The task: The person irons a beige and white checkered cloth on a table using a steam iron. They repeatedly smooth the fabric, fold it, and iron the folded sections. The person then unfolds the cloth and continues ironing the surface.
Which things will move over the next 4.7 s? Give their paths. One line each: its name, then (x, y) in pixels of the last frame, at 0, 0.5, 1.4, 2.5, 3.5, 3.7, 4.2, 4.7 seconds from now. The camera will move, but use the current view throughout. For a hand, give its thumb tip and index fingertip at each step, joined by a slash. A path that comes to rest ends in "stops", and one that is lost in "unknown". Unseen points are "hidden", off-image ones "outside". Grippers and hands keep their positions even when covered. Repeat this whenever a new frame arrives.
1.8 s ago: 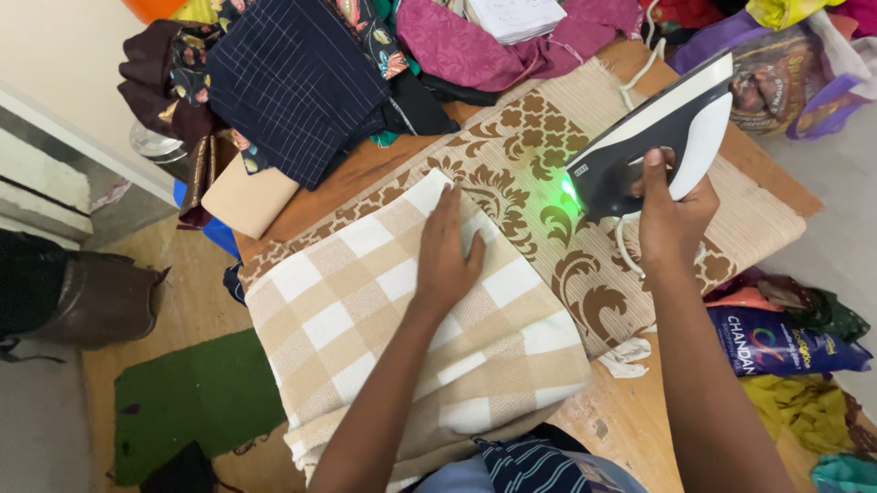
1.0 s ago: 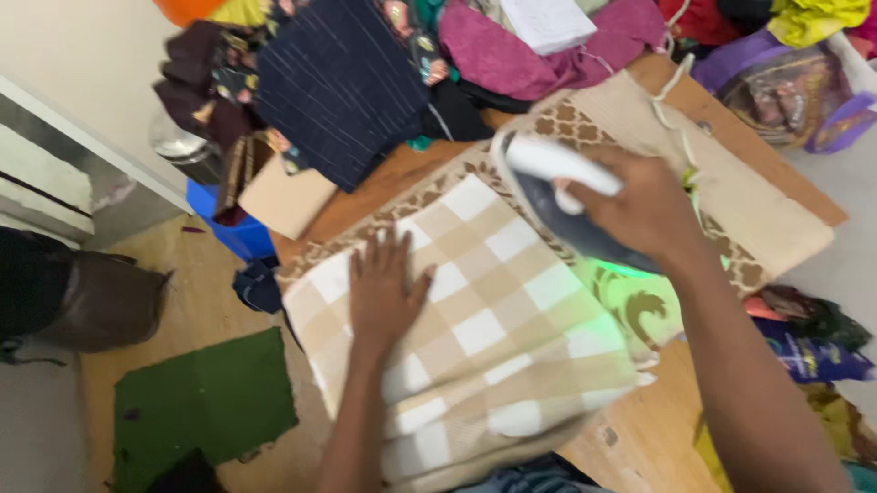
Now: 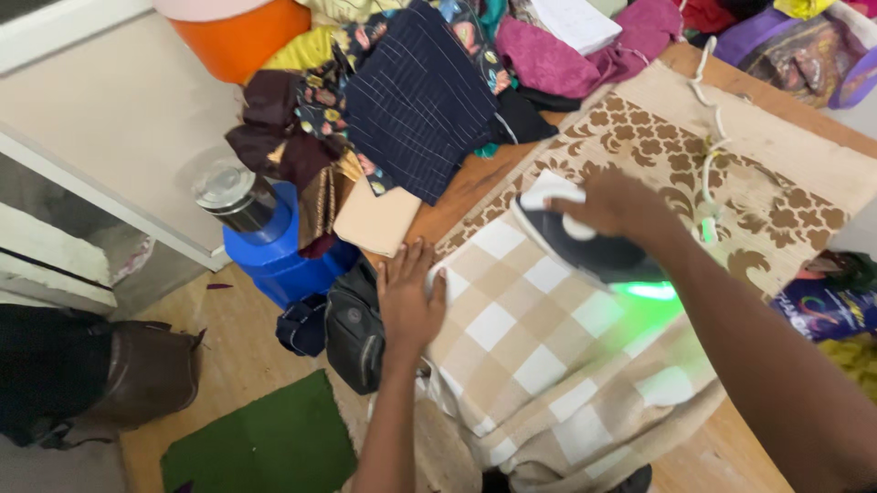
black and white steam iron: (598, 241) (542, 314) (527, 270) (526, 325) (508, 321) (510, 326) (506, 320) (505, 313)
left hand: (441, 271)/(429, 242) (424, 272)/(429, 246) (415, 263)/(422, 250) (381, 272)/(390, 258) (380, 272)/(396, 254) (377, 272)/(396, 254) (376, 275)/(401, 260) (378, 274)/(391, 255)
right hand: (549, 205)/(592, 212) (492, 303)/(525, 290) (475, 245)/(510, 234) (467, 305)/(501, 297) (453, 296)/(493, 285) (455, 301)/(494, 293) (450, 295)/(488, 290) (447, 288)/(487, 282)

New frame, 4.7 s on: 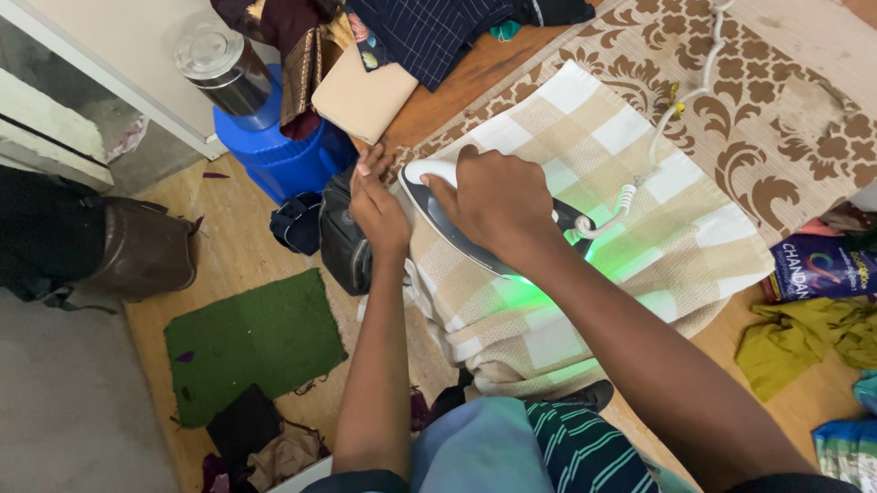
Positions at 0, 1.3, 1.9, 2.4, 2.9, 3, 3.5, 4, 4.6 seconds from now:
black and white steam iron: (489, 216) (507, 199) (520, 166) (550, 211) (560, 227) (556, 222) (546, 201) (626, 154) (642, 145)
left hand: (358, 166)/(377, 148) (398, 174)/(386, 156) (492, 219)/(448, 169) (451, 219)/(433, 166) (449, 214)/(432, 166) (450, 215)/(432, 166) (459, 212)/(439, 173) (463, 212)/(441, 177) (519, 187)/(490, 150)
right hand: (427, 182)/(474, 182) (450, 156)/(496, 164) (464, 110)/(506, 120) (492, 166)/(543, 171) (501, 179)/(549, 188) (498, 173)/(543, 187) (486, 146)/(531, 160) (585, 94)/(626, 95) (604, 120)/(595, 80)

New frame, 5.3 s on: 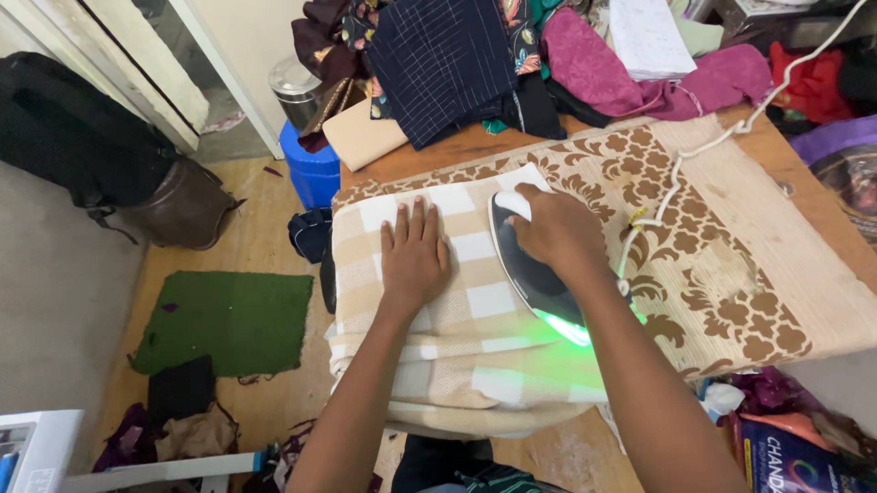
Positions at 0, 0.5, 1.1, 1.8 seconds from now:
black and white steam iron: (548, 260) (531, 207) (527, 193) (562, 239)
left hand: (441, 242)/(431, 207) (442, 242)/(429, 206) (445, 241)/(431, 205) (489, 195)/(487, 161)
right hand: (513, 222)/(520, 187) (500, 168)/(500, 142) (497, 161)/(502, 134) (541, 199)/(557, 177)

